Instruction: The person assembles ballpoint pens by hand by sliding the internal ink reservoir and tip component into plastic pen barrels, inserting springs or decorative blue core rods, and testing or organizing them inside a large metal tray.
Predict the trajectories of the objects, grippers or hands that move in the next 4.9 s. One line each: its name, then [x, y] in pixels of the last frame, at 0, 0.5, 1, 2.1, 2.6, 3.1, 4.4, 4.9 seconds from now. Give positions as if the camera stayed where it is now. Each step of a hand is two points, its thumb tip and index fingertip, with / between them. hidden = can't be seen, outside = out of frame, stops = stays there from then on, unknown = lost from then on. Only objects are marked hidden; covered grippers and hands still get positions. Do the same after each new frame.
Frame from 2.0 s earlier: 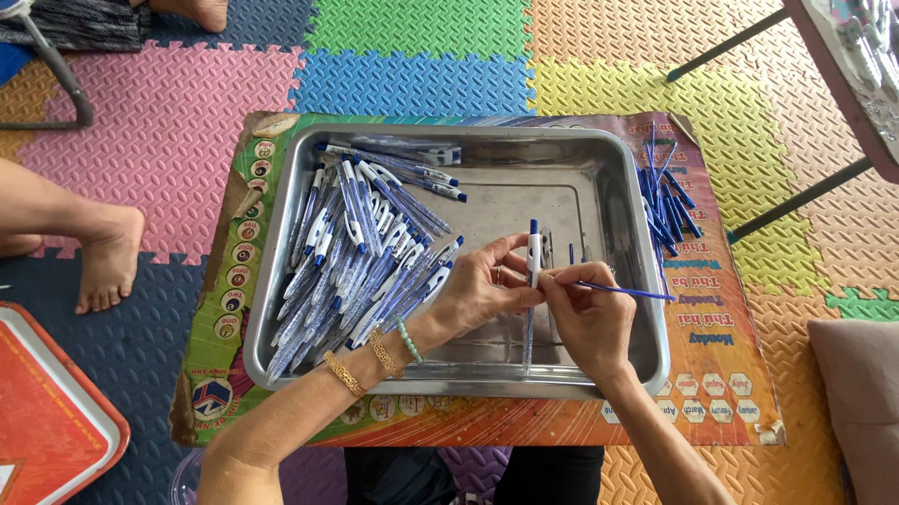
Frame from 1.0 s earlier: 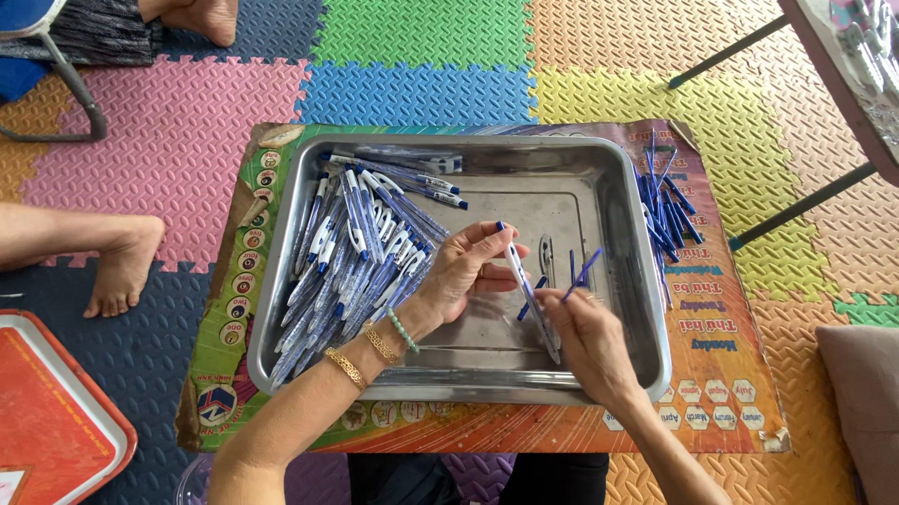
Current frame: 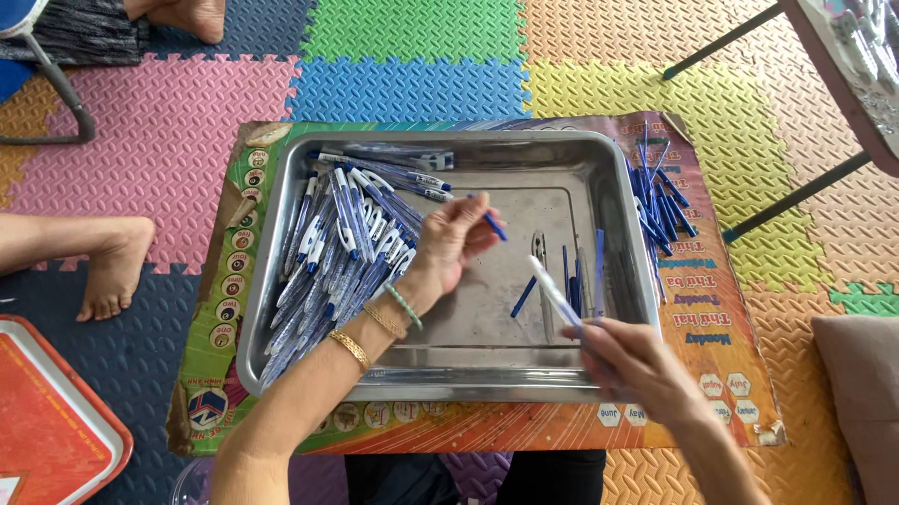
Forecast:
clear pen with white clip: [570, 314] [639, 300] [670, 290] [514, 335] [588, 279] [571, 266] stops
thin blue ink refill: [598, 278] [657, 274] [673, 266] [505, 319] [569, 273] [449, 331] [540, 288] [542, 302]
blue pen plunger: [494, 226] [524, 294] stops
thin blue ink refill: hidden [574, 288] [527, 280] [497, 275] [500, 301] [519, 287] hidden hidden
clear pen with white clip: hidden hidden hidden hidden hidden [414, 307] [485, 281] [483, 283]
blue pen plunger: hidden hidden hidden hidden hidden [444, 272] [498, 218] [497, 220]
left hand: [485, 202]/[489, 204] [545, 290]/[551, 254] [510, 275]/[521, 274] [483, 255]/[473, 259] [495, 267]/[516, 261] [422, 325]/[411, 307] [490, 278]/[496, 252] [490, 277]/[497, 256]
right hand: [587, 332]/[556, 341] [621, 311]/[639, 306] [725, 300]/[712, 296] [537, 338]/[533, 328] [585, 295]/[599, 291] [464, 334]/[456, 334] [552, 314]/[551, 303] [551, 317]/[557, 310]

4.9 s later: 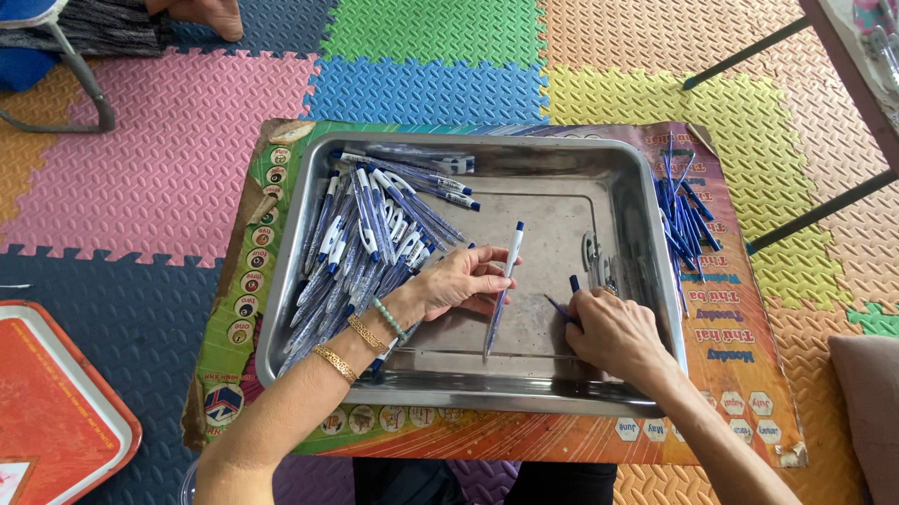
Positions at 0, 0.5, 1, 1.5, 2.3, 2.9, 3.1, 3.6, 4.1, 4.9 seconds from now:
thin blue ink refill: [560, 310] [559, 307] [588, 295] [623, 280] [598, 281] [597, 288] [593, 292] [608, 301] [609, 306] [615, 306]
clear pen with white clip: [503, 289] [501, 290] [503, 290] [507, 288] [516, 296] [520, 298] [522, 299] [525, 300] stops
blue pen plunger: [520, 226] [515, 226] [523, 227] [524, 225] [526, 229] [527, 233] [528, 234] [536, 234] stops
left hand: [511, 283]/[517, 262] [508, 287]/[517, 265] [509, 290]/[520, 265] [512, 287]/[522, 264] [523, 294]/[532, 269] [530, 299]/[533, 275] [532, 299]/[532, 275] [535, 300]/[544, 270] [533, 300]/[546, 261] [537, 306]/[548, 264]
right hand: [570, 326]/[576, 318] [573, 318]/[563, 301] [584, 285]/[579, 271] [597, 280]/[589, 257] [530, 285]/[536, 275] [534, 287]/[543, 279] [536, 288]/[544, 280] [542, 289]/[548, 285] stops

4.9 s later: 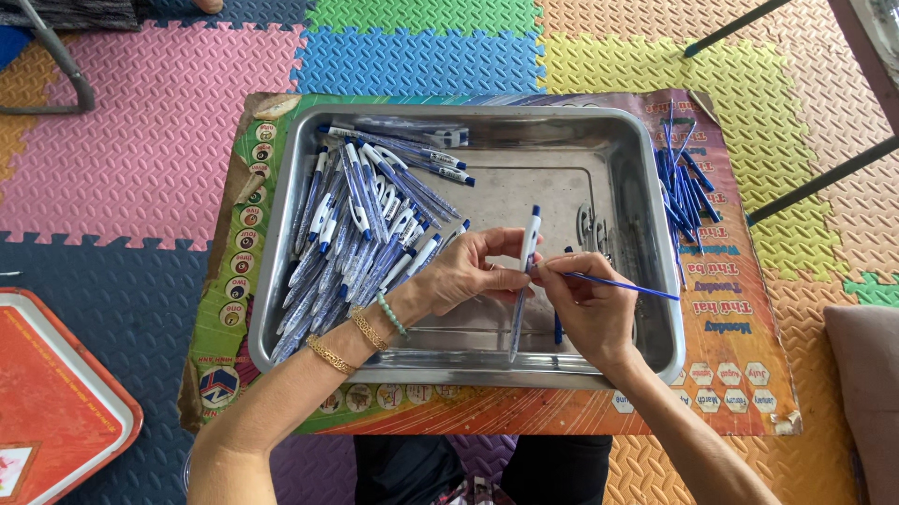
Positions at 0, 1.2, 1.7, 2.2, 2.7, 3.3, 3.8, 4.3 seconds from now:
thin blue ink refill: [612, 282] [608, 271] [630, 258] [632, 267] [613, 259] [559, 291] [578, 279] [619, 278]
clear pen with white clip: [524, 279] [529, 278] [547, 285] [513, 309] [518, 273] [519, 205] [512, 210] [491, 196]
blue pen plunger: [537, 210] [536, 212] [538, 218] [469, 352] [486, 336] [544, 288] [565, 284] [572, 310]
left hand: [533, 284]/[544, 240] [535, 261]/[538, 245] [551, 222]/[554, 228] [539, 225]/[536, 222] [526, 272]/[526, 264] [521, 199]/[521, 185] [519, 203]/[503, 191] [505, 189]/[493, 182]
right hand: [534, 268]/[543, 267] [538, 265]/[549, 264] [545, 263]/[557, 257] [567, 275]/[576, 272] [574, 285]/[564, 282] [553, 298]/[560, 318] [569, 297]/[585, 294] [600, 300]/[623, 288]

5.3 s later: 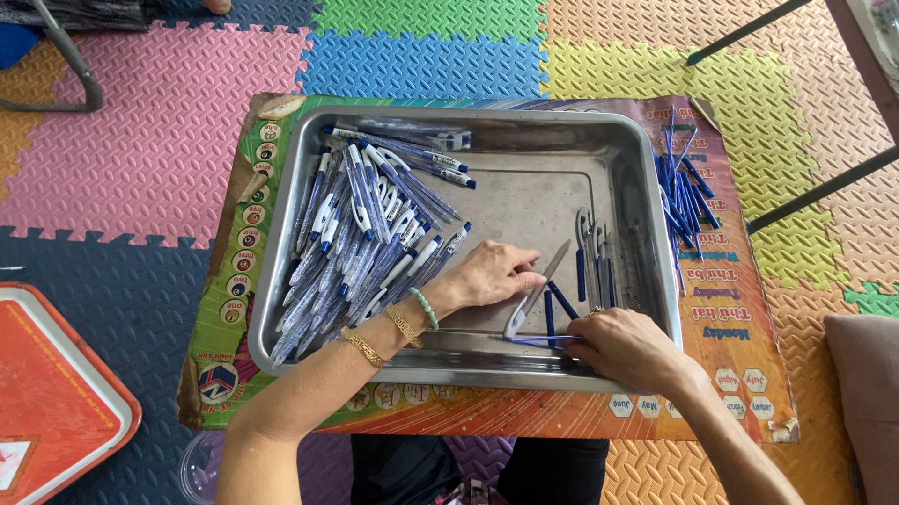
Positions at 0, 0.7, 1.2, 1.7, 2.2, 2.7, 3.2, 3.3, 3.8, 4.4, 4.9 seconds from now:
thin blue ink refill: [559, 338] [598, 319] [637, 286] [563, 258] [569, 248] [625, 267] [628, 275] [629, 278] stops
clear pen with white clip: [537, 289] [548, 274] [536, 283] [536, 283] [566, 282] stops
thin blue ink refill: [541, 344] [583, 329] [626, 280] [515, 246] [527, 277] [538, 309] stops
clear pen with white clip: [433, 267] [433, 267] [433, 267] [433, 259] [467, 265] [517, 287] [524, 292] [526, 292] [533, 291] stops
blue pen plunger: hidden hidden hidden [464, 225] [507, 236] [561, 234] [552, 230] [551, 229] [554, 226] stops
left hand: [545, 279]/[540, 263] [545, 342]/[543, 331] [552, 298]/[544, 289] [448, 274]/[438, 266] [463, 274]/[469, 263] [528, 300]/[539, 259] [537, 297]/[546, 264] [539, 297]/[550, 265] [544, 297]/[552, 261] [548, 296]/[556, 263] [551, 294]/[553, 264]
right hand: [567, 348]/[576, 348] [612, 329]/[625, 326] [648, 322]/[671, 335] [509, 272]/[493, 298] [582, 280]/[564, 296] [579, 269]/[570, 260] [565, 273]/[569, 263] [562, 277]/[568, 267] [551, 283]/[565, 276] [553, 278]/[567, 272] [554, 272]/[568, 269]

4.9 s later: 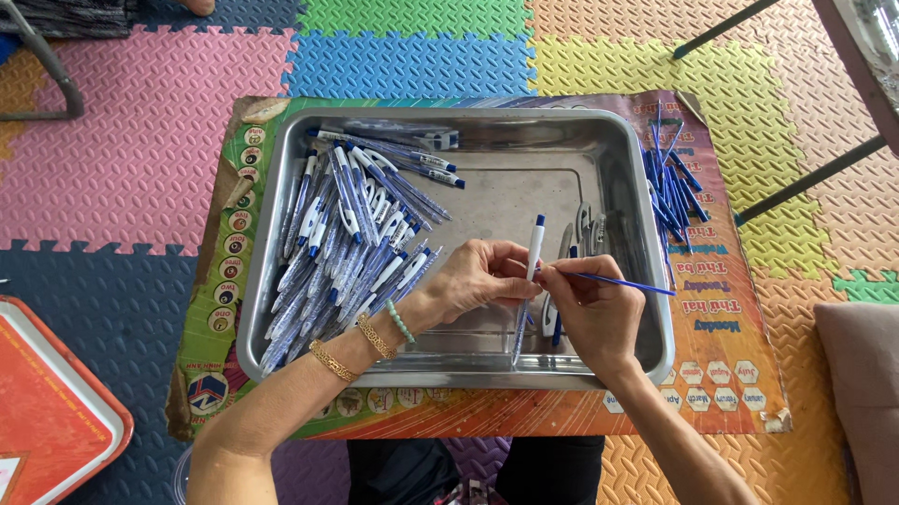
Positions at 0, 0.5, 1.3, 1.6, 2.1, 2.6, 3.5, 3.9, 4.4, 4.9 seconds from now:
thin blue ink refill: [612, 281] [614, 267] [608, 252] [610, 250] [608, 249] [615, 260] [633, 256] [641, 264] [644, 257] [701, 252]
clear pen with white clip: [528, 289] [529, 283] [531, 281] [530, 283] [525, 290] [541, 278] [550, 273] [569, 284] [635, 303] [655, 310]
blue pen plunger: [541, 220] [535, 212] [534, 211] [538, 214] [543, 220] [524, 216] [520, 221] [535, 234] [548, 256] [542, 283]
left hand: [541, 295]/[543, 265] [545, 289]/[542, 260] [546, 283]/[541, 261] [539, 258]/[546, 259] [543, 281]/[548, 265] [546, 276]/[540, 254] [517, 194]/[522, 209] [538, 208]/[528, 224] [566, 269]/[568, 246] [561, 273]/[558, 268]
right hand: [544, 273]/[558, 270] [543, 264]/[557, 259] [550, 256]/[559, 252] [547, 254]/[558, 251] [546, 259]/[557, 255] [560, 254]/[568, 256] [566, 265]/[578, 262] [581, 271]/[593, 269] [632, 291]/[636, 289] [652, 298]/[657, 298]

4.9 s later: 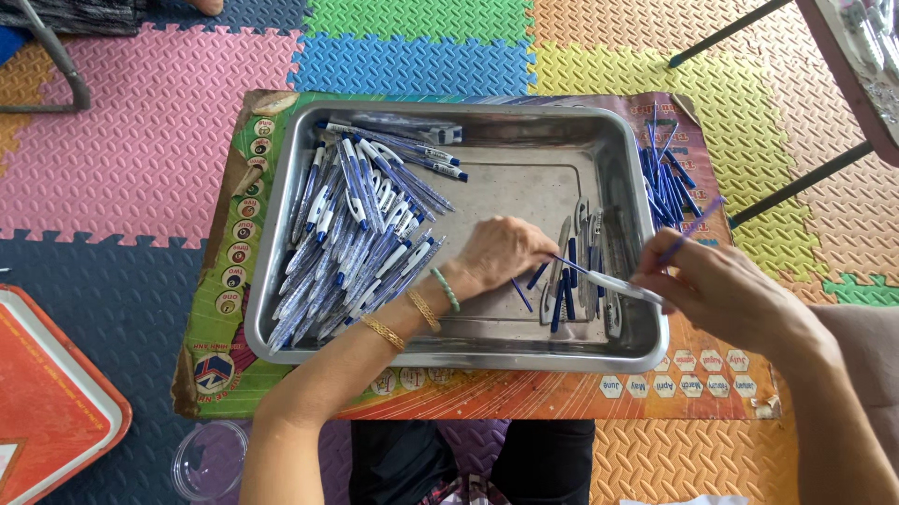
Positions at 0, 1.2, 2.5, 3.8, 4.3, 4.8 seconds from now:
thin blue ink refill: [688, 233] [614, 254] [596, 281] [865, 342] [739, 415] [747, 421]
clear pen with white clip: [646, 295] [608, 298] hidden [588, 304] stops
thin blue ink refill: [573, 267] [517, 284] hidden hidden hidden hidden
clear pen with white clip: [407, 278] [508, 288] [416, 251] [463, 314] [488, 311] [526, 309]
left hand: [557, 261]/[554, 257] [482, 280]/[510, 254] [435, 256]/[428, 243] [482, 337]/[494, 328] [502, 337]/[516, 328] [561, 308]/[581, 293]
right hand: [643, 280]/[647, 280] [605, 277]/[604, 283] [570, 280]/[553, 275] [813, 329]/[791, 331] [728, 412]/[730, 428] [740, 421]/[736, 432]

